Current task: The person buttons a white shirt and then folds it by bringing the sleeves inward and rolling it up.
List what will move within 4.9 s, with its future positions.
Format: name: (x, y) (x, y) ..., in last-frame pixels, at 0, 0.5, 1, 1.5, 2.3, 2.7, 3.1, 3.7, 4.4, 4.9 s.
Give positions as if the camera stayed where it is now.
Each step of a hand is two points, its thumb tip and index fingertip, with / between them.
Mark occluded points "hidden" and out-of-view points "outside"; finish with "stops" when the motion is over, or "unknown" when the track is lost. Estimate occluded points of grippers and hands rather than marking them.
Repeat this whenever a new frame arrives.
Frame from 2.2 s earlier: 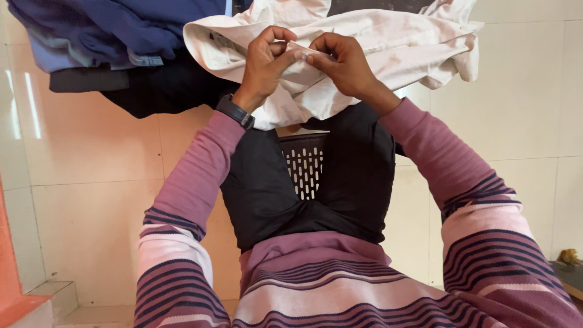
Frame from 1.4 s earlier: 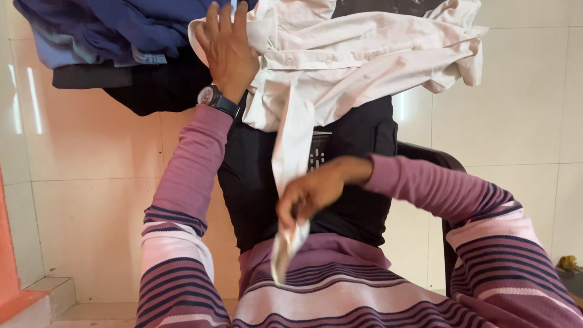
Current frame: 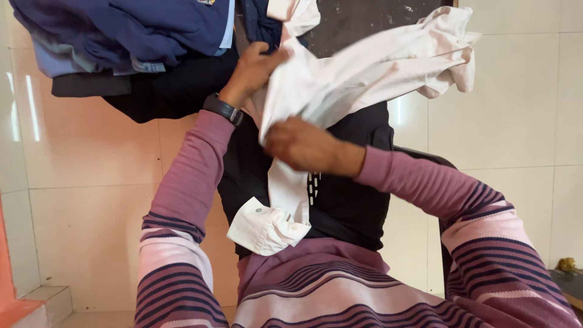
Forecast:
white long-sleeved shirt: (351, 73) (372, 74) (361, 78) (359, 80) (347, 85) (344, 90) (338, 95) (338, 108) (341, 106) (342, 104)
left hand: (285, 54)/(270, 55) (303, 103)/(303, 97) (278, 41)/(286, 47) (280, 41)/(290, 48) (274, 50)/(294, 45) (286, 45)/(286, 59) (294, 52)/(287, 67) (299, 57)/(292, 71) (304, 59)/(289, 78) (299, 57)/(288, 77)
right hand: (281, 152)/(273, 149) (316, 53)/(327, 43) (309, 98)/(290, 77) (287, 108)/(290, 80) (347, 39)/(332, 41) (346, 43)/(331, 26) (326, 40)/(329, 28) (311, 65)/(313, 58) (314, 66)/(312, 62) (310, 71)/(310, 65)

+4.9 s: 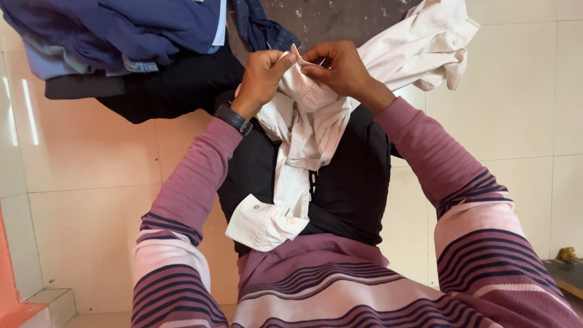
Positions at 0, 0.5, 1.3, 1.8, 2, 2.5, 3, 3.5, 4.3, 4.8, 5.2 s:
white long-sleeved shirt: (337, 102) (335, 102) (328, 107) (332, 104) (339, 100) (345, 79) (337, 57) (334, 57) (322, 51) (321, 47) (331, 53)
left hand: (293, 56)/(282, 76) (293, 52)/(290, 43) (300, 63)/(299, 47) (294, 57)/(287, 51) (259, 32)/(252, 28) (314, 85)/(296, 27) (243, 68)/(228, 35) (260, 96)/(264, 58) (218, 38)/(205, 25) (275, 61)/(275, 48) (284, 61)/(278, 73)
right hand: (304, 70)/(304, 63) (303, 61)/(304, 56) (305, 52)/(308, 51) (305, 61)/(299, 53) (299, 72)/(295, 44) (341, 26)/(329, 15) outside/(392, 8) (366, 53)/(377, 27) (345, 52)/(352, 29) (310, 56)/(313, 50) (308, 58)/(311, 56)

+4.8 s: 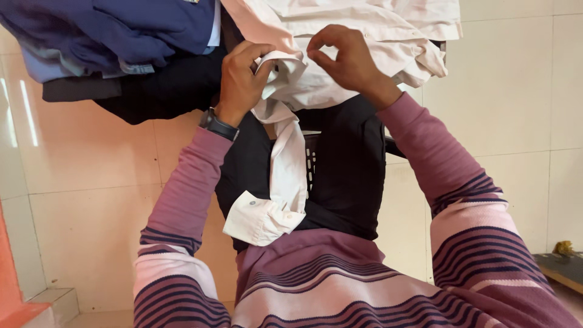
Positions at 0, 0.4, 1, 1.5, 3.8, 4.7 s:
white long-sleeved shirt: (319, 46) (329, 52) (333, 56) (319, 58) (300, 31) (293, 13)
left hand: (273, 60)/(272, 47) (282, 60)/(276, 72) (288, 64)/(270, 47) (255, 53)/(249, 49) outside (286, 51)/(276, 36)
right hand: (308, 55)/(310, 49) (306, 57)/(308, 55) (340, 13)/(328, 17) (335, 36)/(331, 14) outside (400, 14)/(405, 23)

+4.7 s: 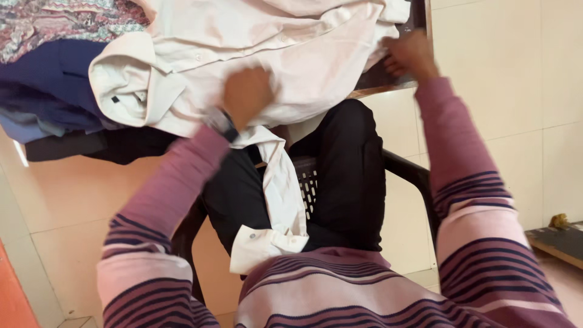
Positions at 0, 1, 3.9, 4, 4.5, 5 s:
white long-sleeved shirt: (278, 55) (290, 107) (296, 90) (301, 90) (294, 98) (288, 100)
left hand: (275, 98)/(263, 83) (201, 212)/(208, 190) (261, 4)/outside (306, 44)/(304, 30) (385, 152)/(383, 147) (371, 124)/(357, 115)
right hand: (390, 43)/(395, 50) (442, 117)/(449, 98) (437, 14)/(442, 16) (421, 40)/(434, 39) (430, 50)/(431, 49) (399, 74)/(410, 75)

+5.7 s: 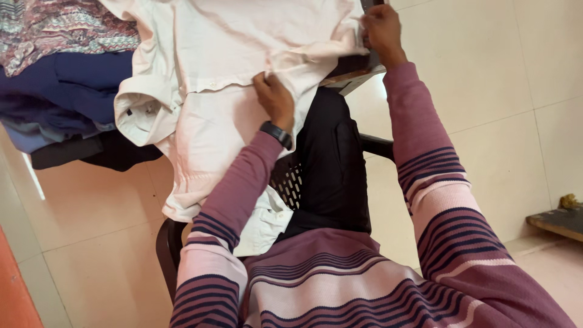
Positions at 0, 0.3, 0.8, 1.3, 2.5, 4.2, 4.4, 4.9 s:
white long-sleeved shirt: (241, 82) (242, 82) (238, 84) (258, 89) (266, 83) (262, 100) (266, 108) (258, 96)
left hand: (273, 74)/(271, 73) (281, 71)/(255, 62) (274, 76)/(277, 74) (264, 60)/(255, 60) (391, 135)/(390, 118) (168, 59)/(163, 66) (199, 88)/(202, 101) (214, 128)/(202, 119)
right hand: (369, 21)/(371, 17) (360, 16)/(359, 10) (352, 27)/(349, 11) outside/(358, 6) unknown

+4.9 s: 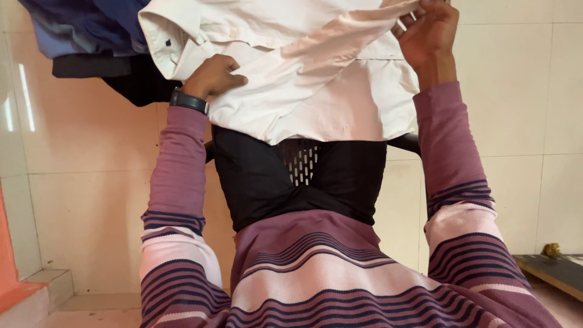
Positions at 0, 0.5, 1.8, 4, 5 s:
white long-sleeved shirt: (301, 59) (307, 62) (306, 65) (304, 52) (304, 73)
left hand: (246, 81)/(235, 70) (253, 75)/(237, 59) (264, 78)/(260, 63) (225, 29)/outside outside
right hand: (427, 3)/outside (396, 20)/(410, 13) (412, 8)/outside outside (447, 50)/(440, 48)

